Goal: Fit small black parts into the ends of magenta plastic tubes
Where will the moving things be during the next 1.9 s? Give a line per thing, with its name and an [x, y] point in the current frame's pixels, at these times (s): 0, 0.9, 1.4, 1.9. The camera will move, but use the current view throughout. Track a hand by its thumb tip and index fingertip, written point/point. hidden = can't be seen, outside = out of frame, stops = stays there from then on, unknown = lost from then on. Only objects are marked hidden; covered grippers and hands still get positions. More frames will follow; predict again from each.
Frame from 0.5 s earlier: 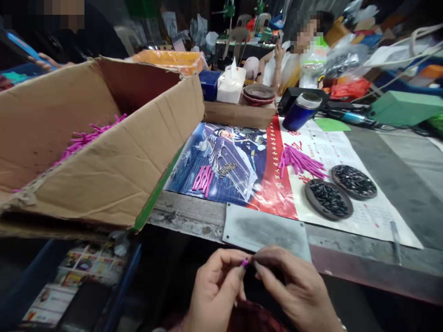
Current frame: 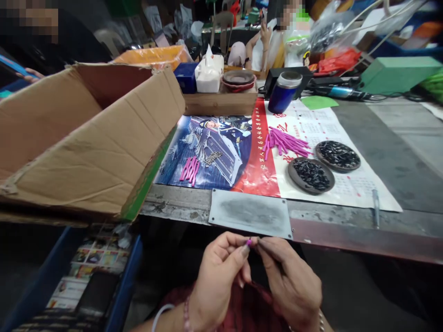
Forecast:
magenta plastic tube: [249, 243] [258, 251] [257, 259] [251, 256]
left hand: [253, 241]/[252, 246] [255, 257]/[256, 262] [247, 264]/[253, 273] [246, 260]/[252, 265]
right hand: [263, 247]/[254, 244] [259, 257]/[259, 256] [254, 256]/[248, 266] [252, 239]/[278, 224]

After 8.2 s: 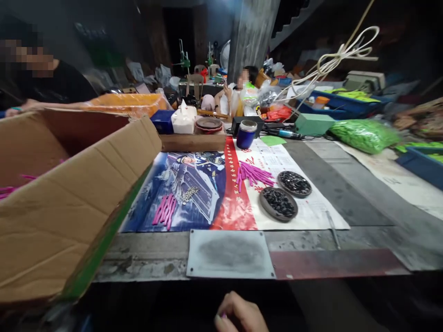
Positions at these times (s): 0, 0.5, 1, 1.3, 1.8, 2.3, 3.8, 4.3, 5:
magenta plastic tube: hidden [223, 315] [234, 309] [248, 302] [243, 312] [222, 289] [230, 283] [233, 294] [236, 310]

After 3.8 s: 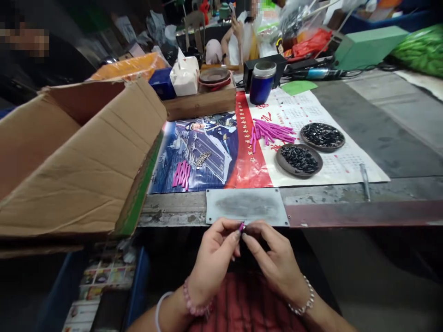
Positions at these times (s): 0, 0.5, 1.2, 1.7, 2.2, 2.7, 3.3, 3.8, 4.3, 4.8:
magenta plastic tube: [242, 227] [244, 234] [247, 245] [246, 245] [253, 254] [247, 252] [171, 171] [176, 173] [176, 173] hidden
left hand: [242, 229]/[242, 228] [244, 257]/[250, 250] [244, 254]/[250, 251] [242, 251]/[248, 250] [248, 258]/[256, 253] [240, 258]/[246, 256] [170, 175]/[175, 170] [169, 173]/[168, 165] [229, 149]/[233, 145] [256, 134]/[250, 130]
right hand: [248, 234]/[245, 237] [246, 243]/[250, 263] [247, 240]/[250, 256] [245, 240]/[250, 256] [261, 227]/[258, 254] [246, 240]/[252, 252] [280, 201]/[278, 205] [278, 198]/[275, 201] [276, 197]/[275, 200] [277, 193]/[274, 199]

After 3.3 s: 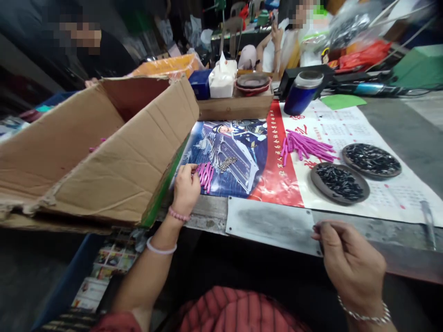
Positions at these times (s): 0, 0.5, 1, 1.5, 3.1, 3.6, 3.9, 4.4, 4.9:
magenta plastic tube: hidden hidden hidden [288, 141] hidden hidden hidden [283, 281] [281, 292]
small black part: hidden hidden hidden hidden hidden hidden hidden [300, 263] [285, 290]
left hand: [195, 174]/[201, 169] [196, 171]/[195, 163] [261, 157]/[265, 154] [289, 146]/[283, 140] unknown
right hand: [320, 226]/[314, 229] [314, 222]/[311, 224] [313, 220]/[312, 223] [315, 216]/[312, 222] unknown

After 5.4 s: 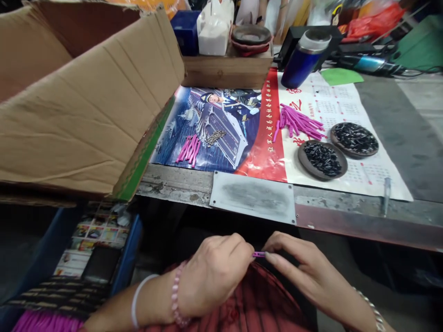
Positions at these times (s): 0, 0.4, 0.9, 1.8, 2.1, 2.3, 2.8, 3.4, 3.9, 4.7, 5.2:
magenta plastic tube: [258, 255] [257, 251] [241, 239] [216, 236] [214, 224] [233, 225] [250, 229] [247, 224] [249, 226] [257, 233] [259, 232]
tiny metal piece: hidden hidden hidden hidden hidden [239, 221] [257, 228] [253, 227] [251, 229] hidden hidden
left hand: [251, 255]/[252, 261] [250, 253]/[253, 255] [231, 243]/[244, 242] [208, 236]/[217, 236] [209, 225]/[216, 223] [231, 225]/[236, 224] [257, 231]/[254, 231] [253, 226]/[250, 226] [251, 231]/[250, 229] [250, 240]/[257, 240] [249, 240]/[258, 239]
right hand: [266, 252]/[267, 262] [261, 245]/[272, 262] [251, 207]/[254, 218] [208, 148]/[211, 153] [228, 189]/[226, 192] [245, 222]/[241, 224] [266, 237]/[257, 230] [260, 229]/[259, 232] [253, 231]/[251, 227] [256, 235]/[256, 236] [258, 235]/[257, 235]

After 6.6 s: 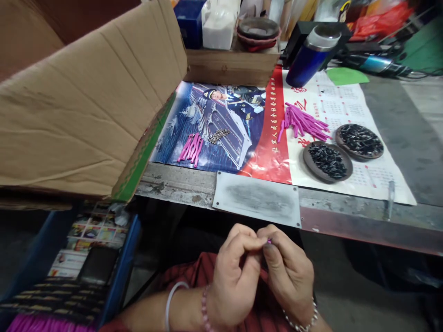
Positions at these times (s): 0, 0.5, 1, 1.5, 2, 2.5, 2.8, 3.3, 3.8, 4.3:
magenta plastic tube: [269, 242] [261, 235] [262, 235] [263, 235] [265, 237] [262, 235] stops
left hand: [258, 251]/[271, 251] [252, 243]/[261, 248] [256, 246]/[265, 248] [252, 243]/[263, 240] [255, 245]/[266, 244] [254, 241]/[262, 240] stops
right hand: [265, 242]/[261, 257] [258, 238]/[252, 251] [267, 234]/[258, 250] [261, 236]/[254, 251] [264, 239]/[257, 250] [263, 239]/[258, 238] [262, 236]/[260, 237] [264, 237]/[259, 249] [269, 231]/[265, 259] [259, 237]/[260, 244]

